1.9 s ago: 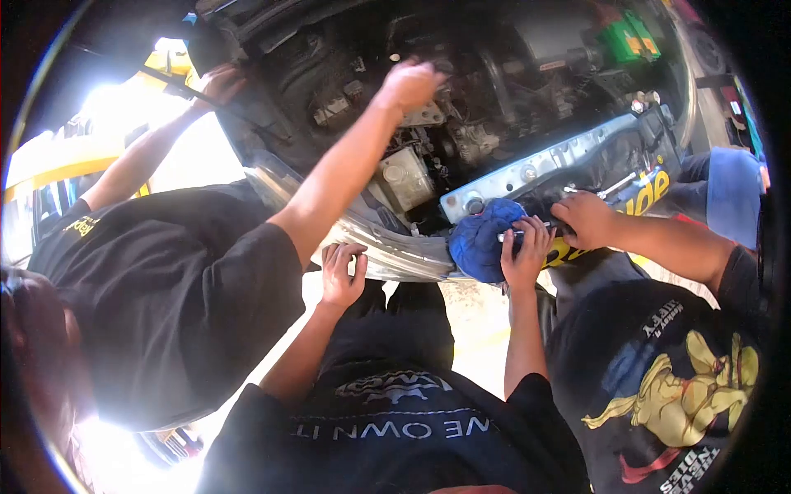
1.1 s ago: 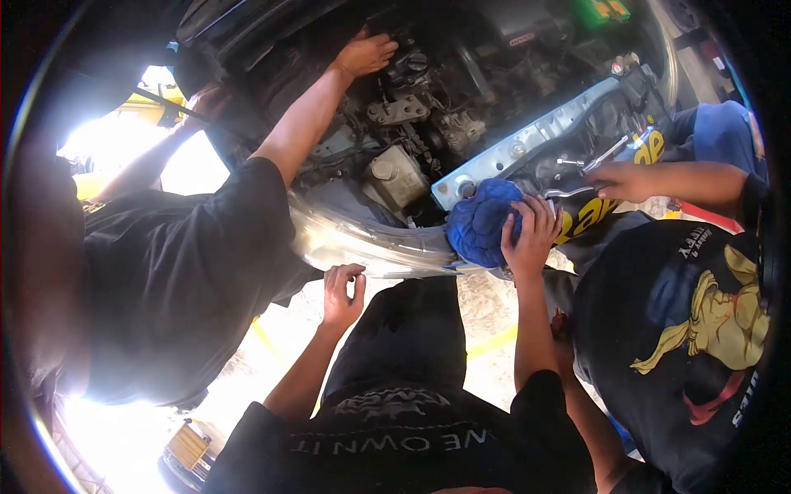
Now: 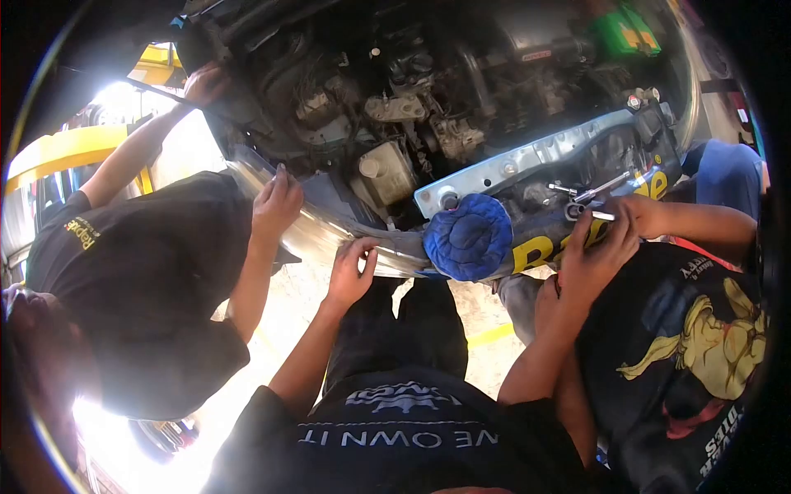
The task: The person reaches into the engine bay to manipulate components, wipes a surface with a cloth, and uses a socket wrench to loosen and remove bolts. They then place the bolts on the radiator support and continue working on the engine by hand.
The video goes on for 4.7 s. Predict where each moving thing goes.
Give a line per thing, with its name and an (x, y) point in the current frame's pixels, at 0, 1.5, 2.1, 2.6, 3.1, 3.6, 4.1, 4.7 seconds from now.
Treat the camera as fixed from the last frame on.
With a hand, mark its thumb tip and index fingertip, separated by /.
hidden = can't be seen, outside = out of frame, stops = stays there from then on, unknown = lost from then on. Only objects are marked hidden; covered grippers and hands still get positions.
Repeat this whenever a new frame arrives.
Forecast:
chrome ratchet wrench: (581, 212) (458, 120) hidden hidden hidden hidden hidden hidden
left hand: (374, 252)/(375, 244) (450, 127)/(453, 123) (363, 199)/(360, 187) (369, 200)/(362, 186) (371, 201)/(363, 189) unknown
right hand: (591, 210)/(615, 200) (447, 125)/(458, 112) (403, 23)/(420, 17) (409, 30)/(420, 19) (412, 34)/(413, 29) (416, 32)/(424, 20) (435, 38)/(420, 30) (419, 41)/(428, 33)

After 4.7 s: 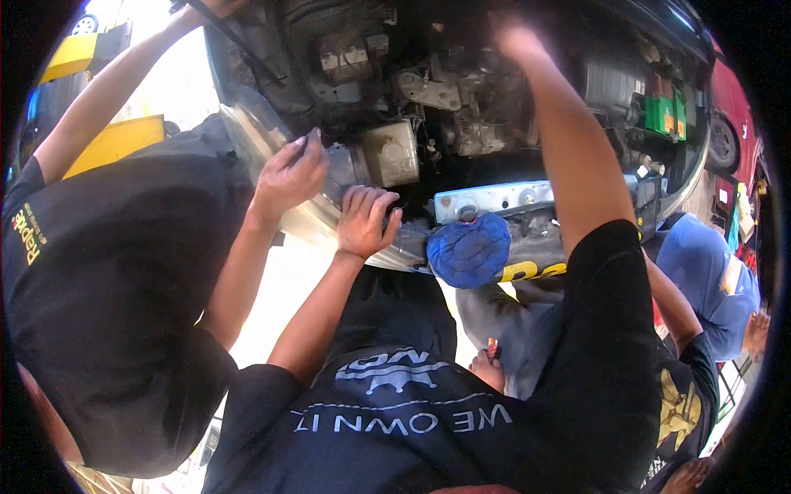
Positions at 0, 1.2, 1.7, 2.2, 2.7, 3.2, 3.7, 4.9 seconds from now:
left hand: (397, 210)/(394, 195) (398, 211)/(393, 197) (398, 211)/(394, 197) (393, 206)/(392, 192) (496, 39)/(492, 31) (500, 35)/(495, 35) (501, 38)/(494, 32) (500, 38)/(495, 25)
right hand: (483, 23)/(493, 17) (494, 20)/(512, 15) (491, 15)/(508, 22) (479, 24)/(501, 17) (511, 32)/(508, 38) (513, 27)/(506, 31) (481, 21)/(502, 22) (499, 35)/(494, 21)

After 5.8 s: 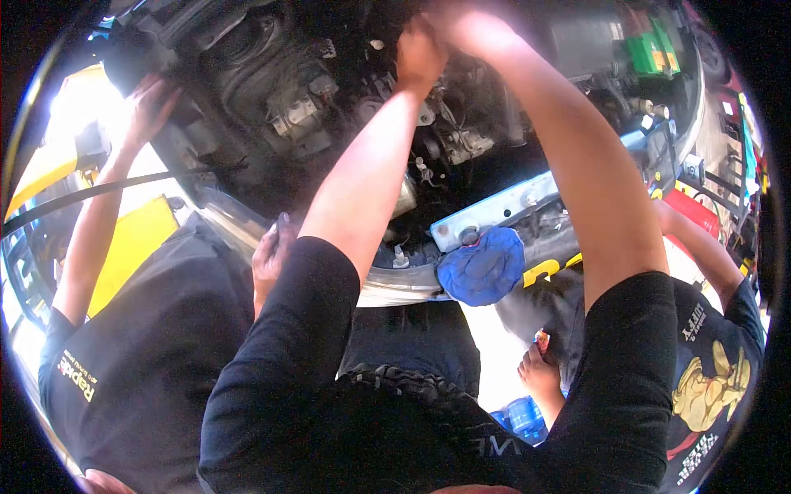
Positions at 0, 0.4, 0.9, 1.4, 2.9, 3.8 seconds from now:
right hand: (438, 42)/(424, 15) (436, 18)/(446, 14) (426, 23)/(428, 16) (429, 21)/(441, 17) (425, 16)/(441, 13) unknown

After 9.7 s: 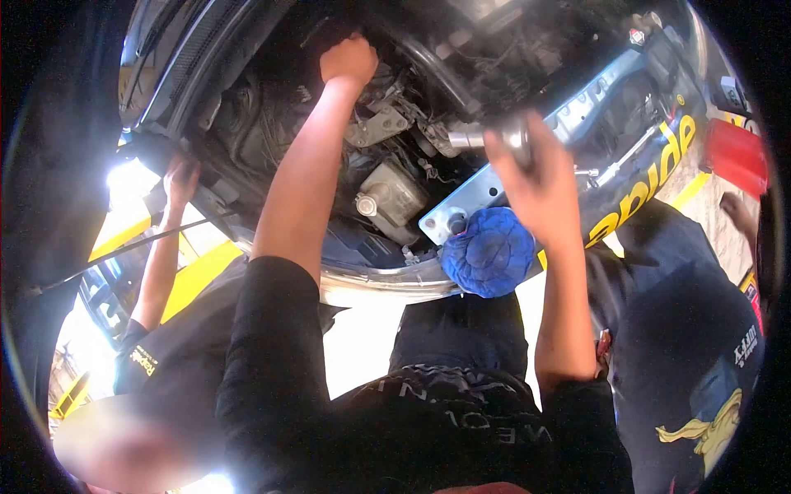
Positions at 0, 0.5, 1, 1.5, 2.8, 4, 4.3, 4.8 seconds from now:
chrome ratchet wrench: (517, 141) (552, 249) (548, 229) stops
chrome deep socket: (466, 138) (524, 242) (523, 226) stops
right hand: (484, 141)/(508, 139) (535, 247)/(546, 242) (535, 227)/(544, 222) stops

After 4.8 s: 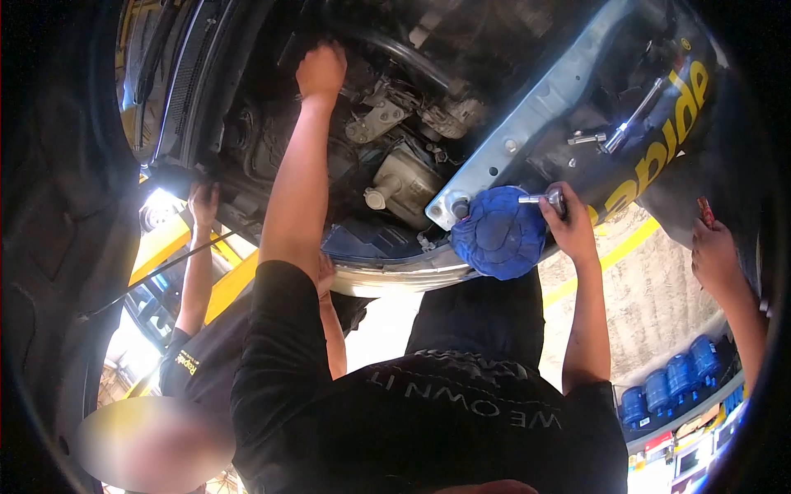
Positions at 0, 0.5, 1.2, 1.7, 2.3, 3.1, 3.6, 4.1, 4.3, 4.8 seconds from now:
chrome ratchet wrench: (556, 201) (555, 200) (551, 196) (549, 193) (549, 196) hidden hidden hidden (529, 196) (547, 188)
chrome deep socket: (529, 200) (529, 199) (523, 200) (523, 199) (522, 203) (512, 209) (504, 213) (510, 206) (513, 200) (520, 195)
small metal bolt: hidden hidden (412, 145) (452, 188) (468, 185) (513, 178) (504, 172) (324, 87) (316, 61) (334, 51)
left hand: (340, 45)/(327, 55) (326, 48)/(320, 56) (393, 150)/(404, 141) (446, 193)/(450, 178) (468, 191)/(467, 180) (505, 191)/(509, 177) (504, 187)/(496, 168) (325, 93)/(322, 91) (314, 61)/(306, 62) (334, 52)/(325, 50)
right hand: (542, 200)/(551, 193) (541, 199)/(550, 194) (539, 196)/(550, 176) (543, 197)/(549, 176) (545, 199)/(554, 177) (528, 178)/(516, 188) (525, 175)/(518, 188) (532, 161)/(516, 165) (543, 177)/(528, 183) (560, 184)/(545, 187)

